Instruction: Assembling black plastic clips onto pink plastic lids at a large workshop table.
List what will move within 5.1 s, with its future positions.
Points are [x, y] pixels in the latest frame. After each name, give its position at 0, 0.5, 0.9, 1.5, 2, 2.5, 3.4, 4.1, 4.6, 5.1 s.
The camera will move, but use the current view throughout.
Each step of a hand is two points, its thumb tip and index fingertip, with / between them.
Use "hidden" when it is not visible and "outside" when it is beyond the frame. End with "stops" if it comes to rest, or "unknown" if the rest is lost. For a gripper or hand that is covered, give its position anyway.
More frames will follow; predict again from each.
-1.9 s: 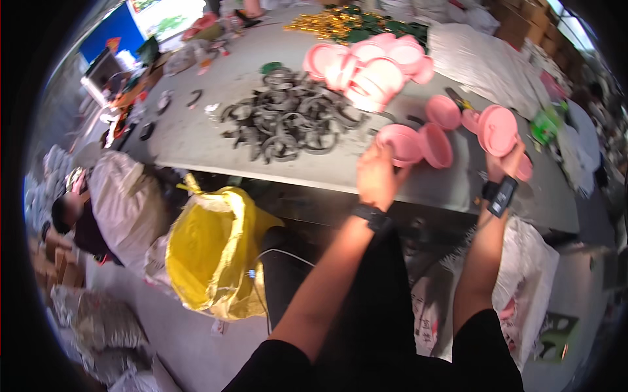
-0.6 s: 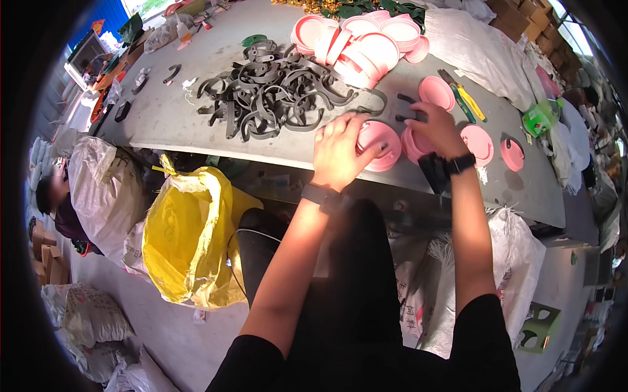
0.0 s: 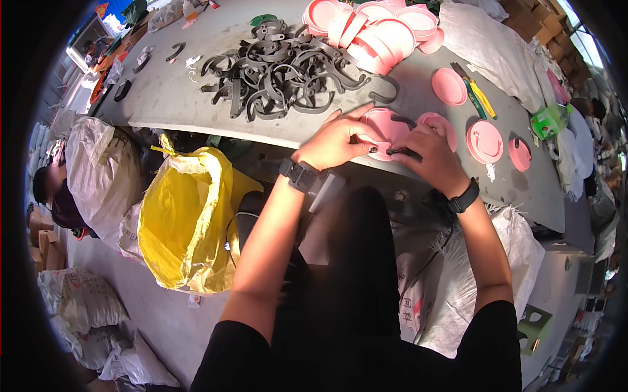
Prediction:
pink plastic lid: [385, 133] [383, 131] [383, 133] [385, 137] [385, 139] [393, 135] [363, 136] [373, 137] [381, 139] [502, 113]
curved black plastic clip: [404, 149] [401, 151] [392, 147] [406, 146] [405, 148] hidden hidden hidden [384, 134] hidden
left hand: [371, 152]/[382, 144] [376, 158]/[378, 147] [374, 154]/[376, 145] [379, 157]/[379, 146] [377, 159]/[374, 145] [406, 152]/[381, 109] [374, 139]/[360, 120] unknown
right hand: [400, 157]/[400, 148] [393, 160]/[398, 150] [393, 157]/[396, 148] [402, 115]/[402, 108] [405, 125]/[395, 115] [412, 120]/[409, 105] [367, 139]/[365, 120] unknown

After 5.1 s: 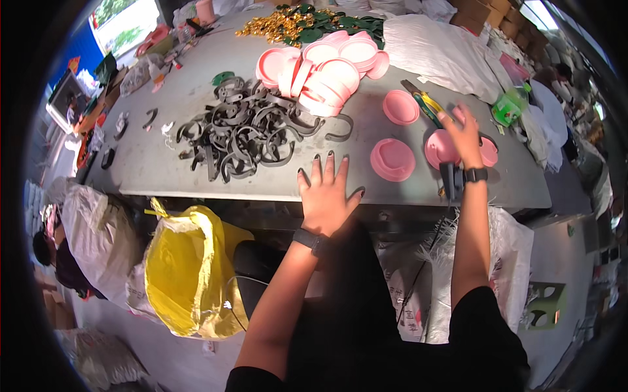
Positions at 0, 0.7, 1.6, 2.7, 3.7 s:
pink plastic lid: [458, 116] [459, 86] stops
pink plastic lid: [392, 160] [335, 175] [360, 197] [289, 226] [291, 225]
curved black plastic clip: [343, 128] [332, 141] [380, 225] [305, 231] [319, 244]
left hand: [360, 191]/[345, 157] [346, 195]/[334, 168] [351, 228]/[323, 156] [264, 230]/[262, 186] [285, 253]/[265, 187]
right hand: [442, 123]/[459, 105] [330, 152]/[329, 145] [374, 232]/[378, 215] [297, 255]/[311, 247] [318, 215]/[324, 208]

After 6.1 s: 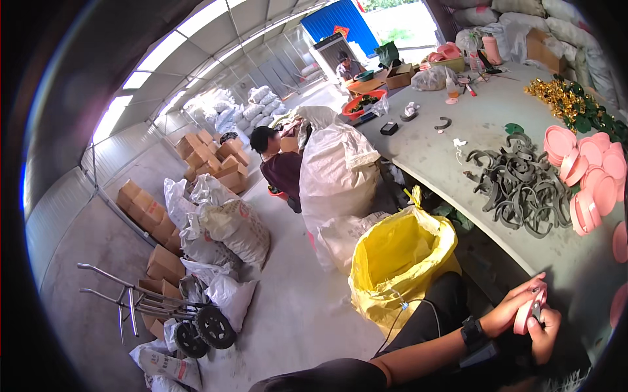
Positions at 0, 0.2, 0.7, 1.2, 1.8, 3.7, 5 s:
pink plastic lid: [530, 310] [524, 313] [519, 317] [584, 307] hidden hidden hidden
pink plastic lid: hidden hidden hidden hidden hidden [463, 260] [502, 290]
curved black plastic clip: [537, 311] [533, 319] [533, 309] [602, 307] hidden hidden hidden
curved black plastic clip: hidden hidden hidden hidden hidden [568, 279] [510, 310]
left hand: [534, 292]/[547, 280] [534, 301]/[548, 284] [530, 293]/[541, 299] [495, 274]/[505, 279] [490, 269]/[503, 272] [457, 244]/[484, 235] [496, 330]/[503, 327]
right hand: [531, 324]/[535, 322] [542, 317]/[542, 319] [538, 312]/[542, 295] [601, 306]/[602, 302] unknown

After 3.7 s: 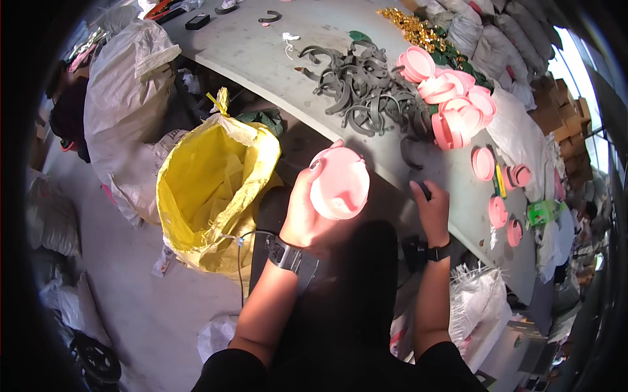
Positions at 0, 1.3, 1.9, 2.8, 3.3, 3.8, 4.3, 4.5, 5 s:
pink plastic lid: [339, 182] [475, 226] [456, 219] [454, 246] [428, 230] [434, 230] [466, 240] [505, 198] [534, 201]
curved black plastic clip: [424, 189] [506, 235] [467, 225] [514, 254] [490, 252] [496, 246] [488, 229] [510, 217] [536, 202]
left hand: [316, 160]/[342, 146] [399, 257]/[419, 257] [402, 241]/[391, 162] [407, 299]/[376, 195] [395, 260]/[352, 160] [401, 224]/[375, 166] [413, 218]/[401, 188] [386, 200]/[382, 181] [390, 222]/[391, 207]
right hand: [415, 185]/[421, 181] [423, 222]/[412, 234] [396, 211]/[401, 207] [407, 222]/[407, 206] [387, 230]/[393, 203] [369, 264]/[402, 200] [426, 230]/[429, 209] [508, 203]/[501, 200] [483, 206]/[498, 201]

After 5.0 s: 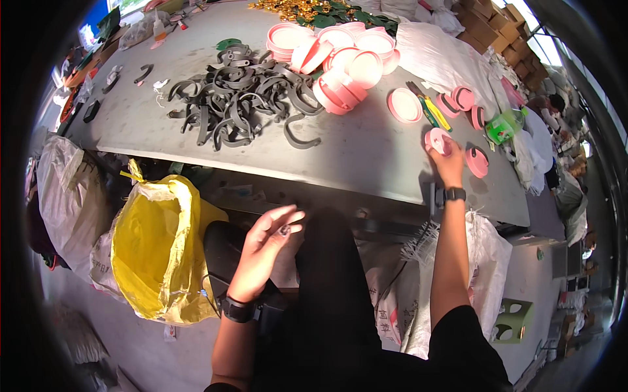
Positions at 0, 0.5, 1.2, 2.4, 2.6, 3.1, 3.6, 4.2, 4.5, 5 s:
pink plastic lid: [438, 141] [250, 216] [200, 255] [268, 279] [270, 272] [285, 263] [292, 266] [290, 272] [287, 259] [254, 285]
curved black plastic clip: [295, 138] [295, 138] [282, 221] [297, 260] [295, 251] hidden hidden hidden [301, 243] [287, 236]
left hand: [286, 228]/[291, 207] [216, 210]/[246, 178] [260, 265]/[192, 205] [304, 289]/[308, 307] [304, 284]/[308, 298] [293, 287]/[316, 274] [302, 287]/[321, 277] [305, 288]/[323, 308] [325, 336]/[226, 207] [290, 365]/[170, 273]
right hand: [424, 149]/[439, 135] [304, 160]/[314, 138] [289, 228]/[291, 230] [289, 249]/[297, 268] [285, 234]/[294, 253] [311, 215]/[297, 228] [321, 219]/[304, 233] [301, 254]/[297, 270] [294, 293]/[307, 274] [272, 350]/[313, 311]

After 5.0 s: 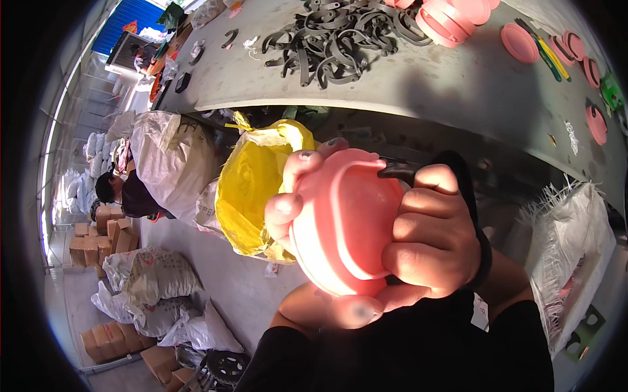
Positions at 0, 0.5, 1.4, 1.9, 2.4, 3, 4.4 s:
pink plastic lid: [345, 222] [337, 238] [369, 220] [350, 237] [355, 224] [400, 225] [579, 75]
pink plastic lid: [520, 43] [520, 43] [520, 43] [520, 43] [520, 43] [520, 43] [482, 52]
curved black plastic clip: [402, 171] [414, 237] [423, 241] [402, 254] [398, 253] [400, 253] hidden
left hand: [365, 325]/[252, 204] [359, 321]/[271, 227] [371, 290]/[341, 195] [312, 287]/[299, 189] [314, 250]/[321, 173] [388, 245]/[399, 170] [378, 174]/[378, 144]
right hand: [355, 302]/[415, 266] [393, 189]/[399, 174] [400, 198]/[405, 176] [382, 221]/[383, 190] [383, 224]/[393, 194] [402, 245]/[420, 234] [506, 59]/[496, 60]

